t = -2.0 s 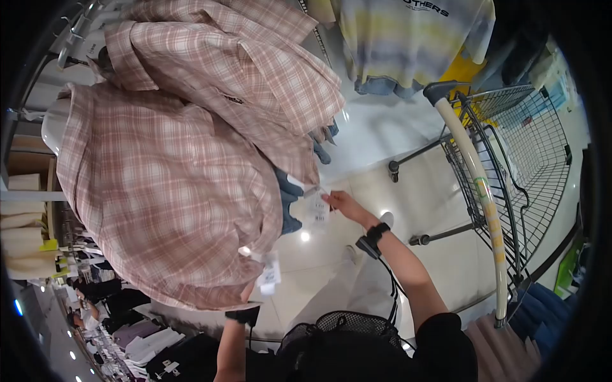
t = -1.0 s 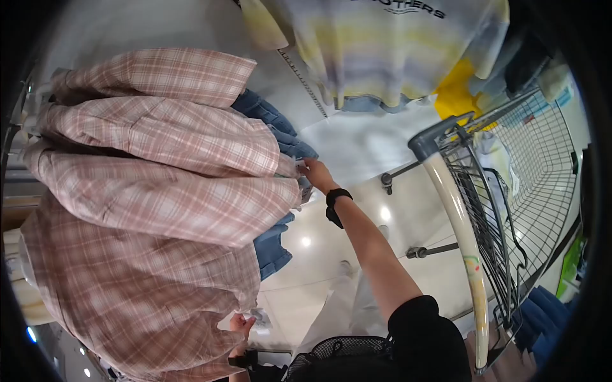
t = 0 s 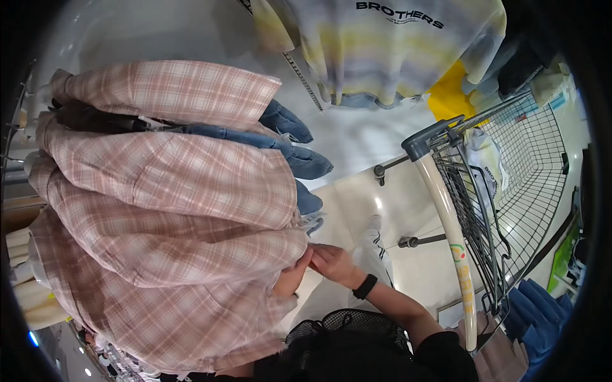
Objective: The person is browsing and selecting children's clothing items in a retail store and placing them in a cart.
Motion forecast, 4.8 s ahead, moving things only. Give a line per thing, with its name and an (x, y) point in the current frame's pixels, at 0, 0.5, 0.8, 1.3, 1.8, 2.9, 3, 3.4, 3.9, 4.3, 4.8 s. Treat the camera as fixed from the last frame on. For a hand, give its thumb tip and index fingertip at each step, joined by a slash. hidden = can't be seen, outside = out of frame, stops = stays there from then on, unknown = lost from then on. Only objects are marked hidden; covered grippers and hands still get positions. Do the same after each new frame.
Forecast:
pink plaid shirt outfit on hanger: (172, 93) (172, 93) (172, 93) (170, 116) (166, 128) (152, 150) (152, 150) (157, 136) (151, 155) (158, 154) (163, 156)
pink plaid shirt outfit on hanger: (172, 177) (172, 177) (172, 177) (172, 177) (180, 192) (151, 223) (151, 224) (161, 218) (172, 224) (165, 226) (163, 233)
left hand: (307, 257)/(301, 251) (304, 244)/(295, 238) (315, 269)/(307, 261) (267, 257)/(263, 258) (294, 198)/(290, 187) (243, 233)/(230, 225) (243, 233)/(230, 226) (245, 234)/(230, 228) (250, 209)/(231, 204) (245, 207)/(226, 205) (250, 208)/(235, 203)
right hand: (309, 257)/(309, 250) (349, 213)/(346, 207) (327, 181)/(333, 160) (279, 123)/(272, 104) (311, 207)/(316, 196) (327, 175)/(330, 168) (298, 176)/(302, 150) (278, 177)/(277, 171) (295, 174)/(291, 155) (287, 168)/(283, 172) (300, 191)/(294, 189)

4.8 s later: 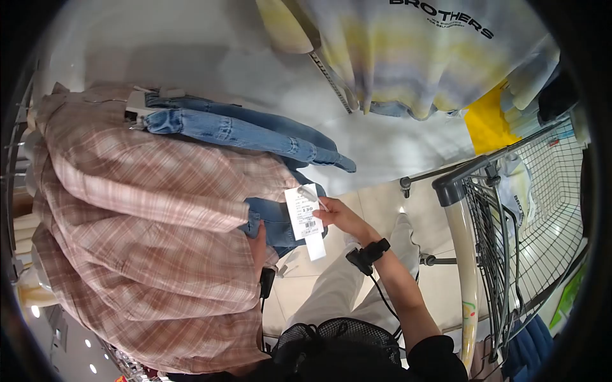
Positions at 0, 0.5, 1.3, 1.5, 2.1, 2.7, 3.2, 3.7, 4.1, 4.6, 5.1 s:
pink plaid shirt outfit on hanger: (153, 344) (153, 344) (157, 272) (146, 286) (85, 289) stops
pink plaid shirt outfit on hanger: (158, 172) (155, 106) (155, 106) (155, 106) (155, 106) (166, 62) (185, 77) (311, 240) (323, 339) outside outside
pink plaid shirt outfit on hanger: (153, 258) (27, 267) (27, 267) (27, 267) (27, 267) (27, 267) (27, 267) (27, 267) (27, 267) (36, 227) (38, 160)
left hand: (259, 220)/(245, 212) (302, 297)/(303, 284) (291, 287)/(302, 280) (286, 293)/(297, 285) (266, 277)/(270, 270) (243, 294)/(244, 287) (80, 287)/(83, 284) (26, 223)/(15, 192) (30, 204)/(18, 162) (16, 173)/(18, 152) (15, 146)/(19, 131)
right hand: (314, 210)/(308, 206) (325, 241)/(324, 230) (320, 275)/(322, 270) (309, 285)/(315, 283) (124, 294)/(129, 253) (51, 104)/(56, 82) unknown

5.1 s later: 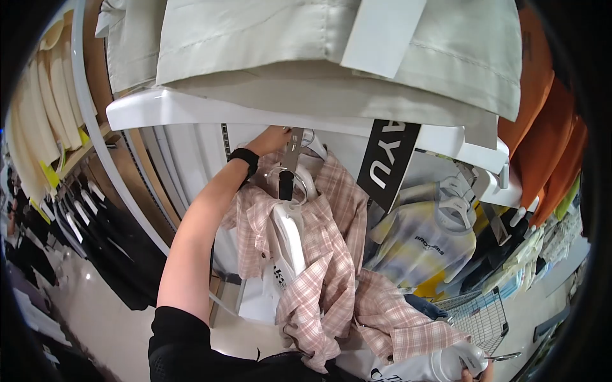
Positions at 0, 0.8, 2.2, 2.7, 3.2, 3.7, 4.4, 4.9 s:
pink plaid shirt outfit on hanger: (289, 267) (289, 267) (276, 284) (290, 267) (306, 303) stops
pink plaid shirt outfit on hanger: (406, 339) (414, 335) (331, 216) (336, 229) (336, 229) (315, 267) (297, 268) (284, 238)
pink plaid shirt outfit on hanger: (330, 239) (340, 228) (330, 225) stops
pink plaid shirt outfit on hanger: (344, 201) hidden hidden hidden (331, 217) stops
left hand: (298, 133)/(297, 127) (311, 150)/(307, 141) (255, 230)/(240, 209) (240, 212)/(231, 198) (338, 350)/(350, 338) (319, 331)/(318, 314) (325, 332)/(321, 328) (279, 360)/(277, 358)
right hand: (466, 372)/(480, 355) (469, 362)/(482, 350) (325, 181)/(325, 161) (364, 226)/(363, 192) (335, 325)/(335, 312) (322, 332)/(318, 322) (336, 338)/(337, 325) (372, 321)/(370, 312)

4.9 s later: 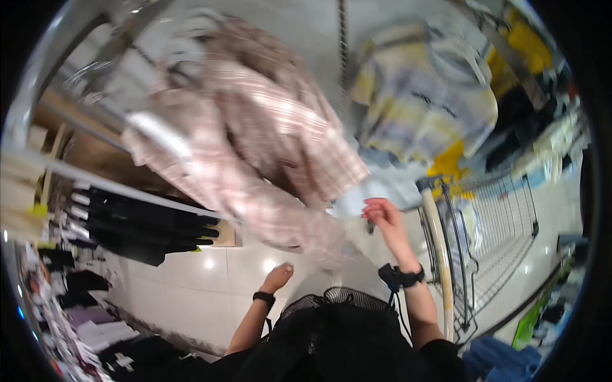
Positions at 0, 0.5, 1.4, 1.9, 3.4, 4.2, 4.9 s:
pink plaid shirt outfit on hanger: (225, 186) (229, 177) (500, 261) hidden (552, 260) (477, 243) (499, 234)
left hand: (293, 270)/(291, 267) (261, 306)/(264, 307) (272, 280)/(274, 281) (308, 277)/(309, 280) (334, 271)/(333, 273) (325, 282)/(325, 284) (406, 243)/(404, 225)
right hand: (373, 213)/(368, 201) (192, 144)/(183, 111) unknown

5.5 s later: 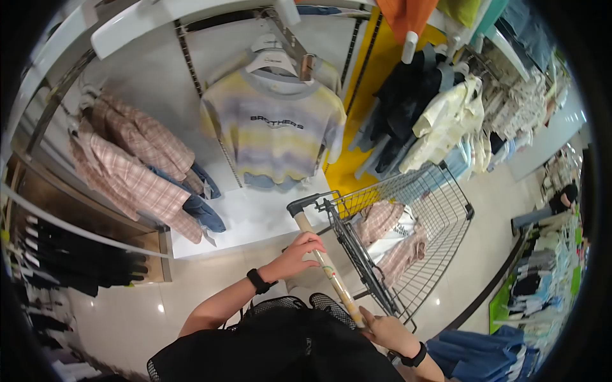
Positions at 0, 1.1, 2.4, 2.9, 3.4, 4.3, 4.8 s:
metal shopping cart: (402, 234) (396, 229) (475, 237) (490, 229) (496, 212) (502, 199) (521, 173)
pale yellow collared shirt on hanger: (447, 122) (447, 122) (447, 122) (447, 122) (460, 146) (402, 122) (402, 120)
left hand: (319, 263)/(325, 249) (204, 292)/(209, 293) (305, 242)/(304, 245) (417, 170)/(412, 152) (458, 194)/(463, 185) (377, 164)/(373, 160) (420, 189)/(416, 176)
right hand: (361, 328)/(365, 308) (346, 290)/(363, 305) (444, 283)/(452, 293) (466, 271)/(471, 281) (477, 252)/(482, 262) (485, 239)/(488, 249) (483, 169)/(482, 168)

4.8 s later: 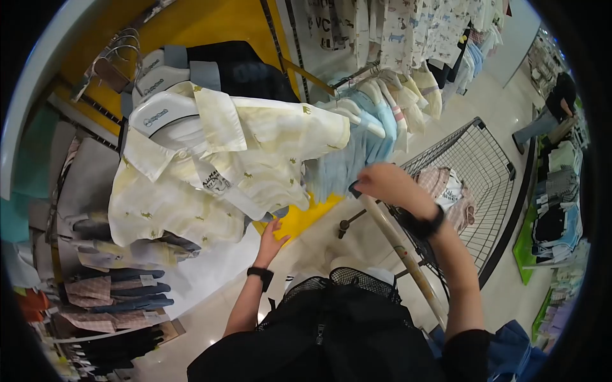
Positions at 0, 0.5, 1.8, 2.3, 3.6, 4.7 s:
pale yellow collared shirt on hanger: (225, 162) (220, 160) (227, 164) (230, 168) (226, 169) (184, 173)
left hand: (289, 234)/(279, 219) (293, 209)/(280, 194) (285, 240)/(287, 231) (295, 243)/(296, 235) (289, 240)/(286, 231) (196, 201)/(183, 174)
right hand: (361, 187)/(365, 180) (278, 207)/(276, 201) (296, 230)/(300, 224) (305, 226)/(316, 230) (309, 227)/(301, 227) (266, 201)/(253, 173)

